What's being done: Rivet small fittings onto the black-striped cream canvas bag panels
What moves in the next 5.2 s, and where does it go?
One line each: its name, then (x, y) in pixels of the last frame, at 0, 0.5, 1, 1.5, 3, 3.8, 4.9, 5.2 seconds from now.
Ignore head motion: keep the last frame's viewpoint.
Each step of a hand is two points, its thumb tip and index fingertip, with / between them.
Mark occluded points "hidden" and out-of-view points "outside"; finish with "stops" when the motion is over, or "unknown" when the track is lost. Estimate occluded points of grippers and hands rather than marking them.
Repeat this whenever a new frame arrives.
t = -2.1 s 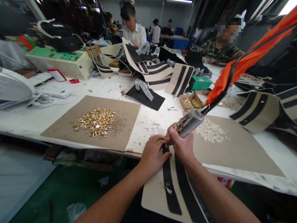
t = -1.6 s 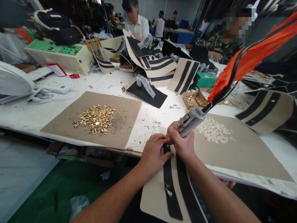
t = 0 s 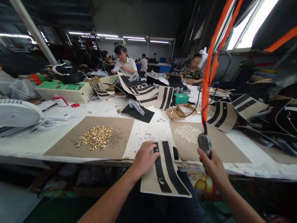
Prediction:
grey electric screwdriver on orange strap: (205, 147) hidden hidden hidden (223, 162) stops
black-striped cream bag panel with black back: (165, 170) (161, 172) (129, 156) (132, 198) (152, 197) stops
left hand: (156, 153)/(157, 147) (155, 193)/(160, 179) (117, 164)/(121, 153) (130, 197)/(138, 193) (142, 192)/(145, 192) stops

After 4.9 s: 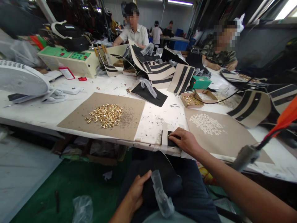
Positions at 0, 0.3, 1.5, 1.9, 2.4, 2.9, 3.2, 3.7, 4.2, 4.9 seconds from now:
black-striped cream bag panel with black back: (160, 178) (160, 178) (193, 194) (183, 193) (176, 168) (174, 162) (173, 160) (174, 160) (177, 156) (176, 156)
small gold metal fitting: (169, 136) (169, 136) hidden (176, 137) hidden hidden hidden hidden hidden hidden
left hand: (152, 171)/(152, 170) (151, 171)/(152, 171) (187, 175)/(170, 148) (177, 163)/(170, 151) (170, 135)/(168, 132) (168, 133)/(167, 129) (167, 133)/(166, 130) (170, 134)/(170, 123) (173, 138)/(172, 133) (171, 144)/(170, 133)
right hand: (171, 137)/(169, 138) (171, 137)/(169, 137) (199, 162)/(186, 162) (187, 165)/(180, 167) (176, 135)/(176, 135) (174, 132)/(174, 134) (173, 133)/(174, 132) (173, 133)/(173, 131) (197, 129)/(195, 126) (209, 132)/(205, 130)

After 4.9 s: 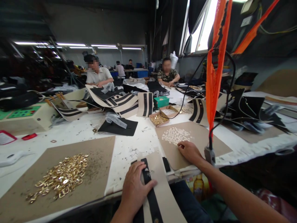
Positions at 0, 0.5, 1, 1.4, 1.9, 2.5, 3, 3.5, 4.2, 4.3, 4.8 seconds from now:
black-striped cream bag panel with black back: (157, 192) (158, 195) (158, 196) (158, 195) (156, 191) (153, 182) (152, 182) (151, 184) (151, 182) (153, 190) (156, 211)
left hand: (150, 179)/(146, 166) (150, 178)/(146, 166) (151, 177)/(146, 165) (151, 177)/(146, 165) (150, 179)/(146, 166) (149, 186)/(145, 170) (149, 186)/(145, 170) (149, 187)/(146, 171) (149, 186)/(145, 170) (150, 186)/(145, 170) (152, 180)/(146, 168)
right hand: (181, 146)/(178, 145) (181, 146)/(178, 145) (181, 148)/(177, 146) (179, 147)/(178, 148) (179, 146)/(179, 149) (180, 149)/(180, 152) (182, 150)/(180, 152) (180, 151)/(178, 153) (173, 151)/(172, 153) (166, 155)/(166, 158) (148, 166)/(150, 171)

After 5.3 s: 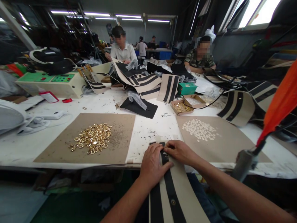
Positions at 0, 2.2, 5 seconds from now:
grey electric screwdriver on orange strap: (243, 166) (239, 162) (227, 149)
black-striped cream bag panel with black back: (171, 189) (169, 164) (167, 158)
left hand: (169, 164)/(165, 149) (165, 162)/(164, 151) (163, 158)/(162, 148)
right hand: (165, 149)/(166, 152) (231, 161)/(227, 159) (217, 144)/(209, 143)

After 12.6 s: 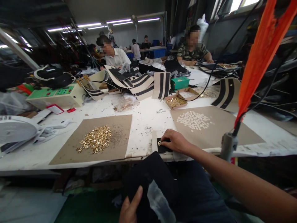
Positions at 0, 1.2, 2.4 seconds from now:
black-backed striped bag panel with plastic-wrapped handle: (151, 186) (152, 184) (164, 199)
left hand: (140, 186)/(140, 182) (143, 182)/(141, 174) (160, 165)/(150, 150)
right hand: (162, 143)/(161, 143) (162, 144)/(160, 145) (173, 170)/(166, 166)

